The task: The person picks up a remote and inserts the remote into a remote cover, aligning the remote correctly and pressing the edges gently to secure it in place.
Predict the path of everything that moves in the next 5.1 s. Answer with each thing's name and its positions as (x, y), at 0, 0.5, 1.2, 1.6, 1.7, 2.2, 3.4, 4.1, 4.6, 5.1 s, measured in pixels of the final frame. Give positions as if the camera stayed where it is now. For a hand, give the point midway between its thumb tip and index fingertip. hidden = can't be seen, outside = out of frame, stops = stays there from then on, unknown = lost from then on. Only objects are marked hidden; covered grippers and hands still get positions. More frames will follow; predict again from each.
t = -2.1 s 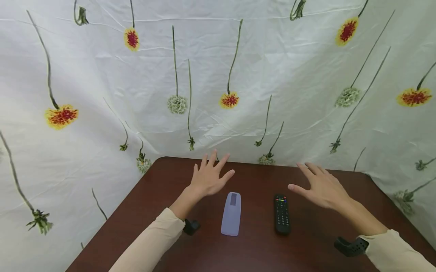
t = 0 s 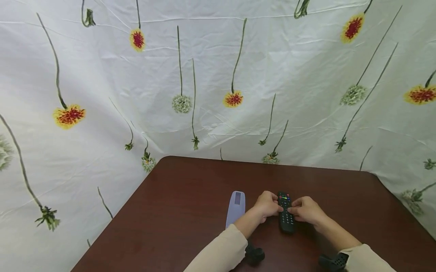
black remote control: (285, 212) (286, 210) (285, 207) (283, 200) (282, 198) (274, 191) (266, 184) stops
left hand: (273, 205) (273, 203) (272, 199) (270, 193) (269, 191) (262, 184) (253, 179) (253, 180) stops
right hand: (280, 207) (281, 205) (280, 201) (278, 194) (277, 192) (269, 185) (260, 181) (259, 183) stops

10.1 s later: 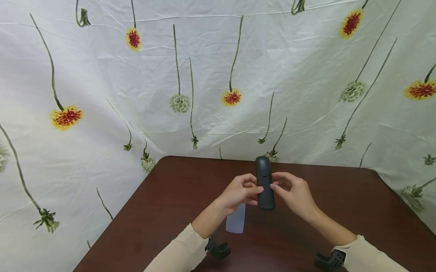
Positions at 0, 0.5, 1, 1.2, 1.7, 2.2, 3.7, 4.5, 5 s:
black remote control: (265, 183) (265, 183) (265, 183) (265, 183) (262, 182) (257, 180) (243, 180) (244, 181) (246, 181)
left hand: (253, 188) (254, 189) (254, 190) (253, 189) (250, 187) (245, 185) (230, 183) (226, 189) (227, 194)
right hand: (262, 180) (262, 181) (259, 184) (258, 184) (254, 184) (250, 182) (236, 181) (237, 183) (239, 183)

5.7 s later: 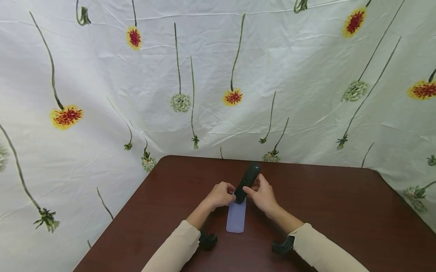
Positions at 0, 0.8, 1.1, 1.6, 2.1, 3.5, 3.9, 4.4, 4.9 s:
black remote control: (247, 184) (247, 185) (247, 186) (248, 186) (251, 184) (263, 169) (271, 161) (278, 157) (292, 150)
translucent lavender remote cover: (236, 212) (237, 212) (236, 213) (236, 214) (237, 210) (248, 198) (253, 191) (257, 188) (268, 185)
left hand: (227, 194) (226, 194) (226, 194) (224, 194) (227, 192) (237, 180) (243, 172) (248, 169) (259, 165)
right hand: (237, 184) (236, 184) (236, 185) (238, 185) (241, 181) (252, 169) (259, 162) (266, 157) (279, 152)

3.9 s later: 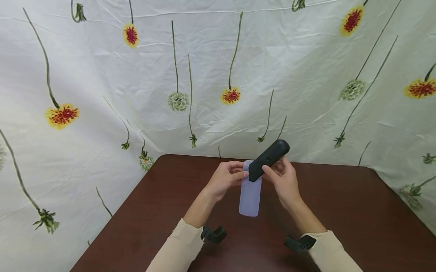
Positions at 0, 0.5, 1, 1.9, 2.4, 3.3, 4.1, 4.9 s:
black remote control: (268, 159) (276, 155) (289, 148) (286, 148) (282, 140) (282, 141) (286, 145) (282, 148)
translucent lavender remote cover: (251, 190) (255, 187) (266, 183) (265, 181) (265, 180) (267, 181) (267, 184) (258, 181)
left hand: (241, 170) (246, 168) (257, 164) (255, 163) (253, 158) (251, 159) (256, 162) (250, 162)
right hand: (257, 160) (264, 156) (276, 151) (269, 155) (261, 168) (263, 161) (271, 154) (264, 159)

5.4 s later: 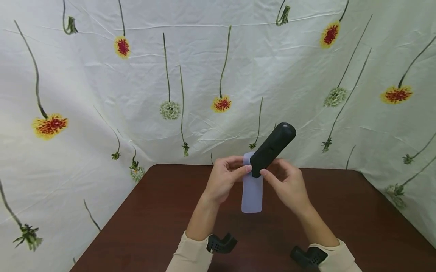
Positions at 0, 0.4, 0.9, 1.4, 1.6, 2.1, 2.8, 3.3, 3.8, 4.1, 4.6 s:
black remote control: (272, 149) (269, 146) (268, 144) (264, 141) (267, 142) (268, 145) (268, 150) (265, 151) (260, 147) (257, 144) (252, 142)
translucent lavender remote cover: (252, 184) (252, 184) (254, 184) (255, 182) (257, 181) (256, 184) (249, 184) (248, 182) (248, 183) (248, 184) (242, 176)
left hand: (243, 165) (241, 163) (241, 161) (239, 159) (241, 160) (241, 164) (240, 162) (240, 163) (237, 161) (235, 159) (232, 156)
right hand: (253, 166) (249, 174) (249, 174) (251, 171) (252, 169) (250, 163) (250, 164) (249, 167) (248, 169) (245, 176) (253, 168)

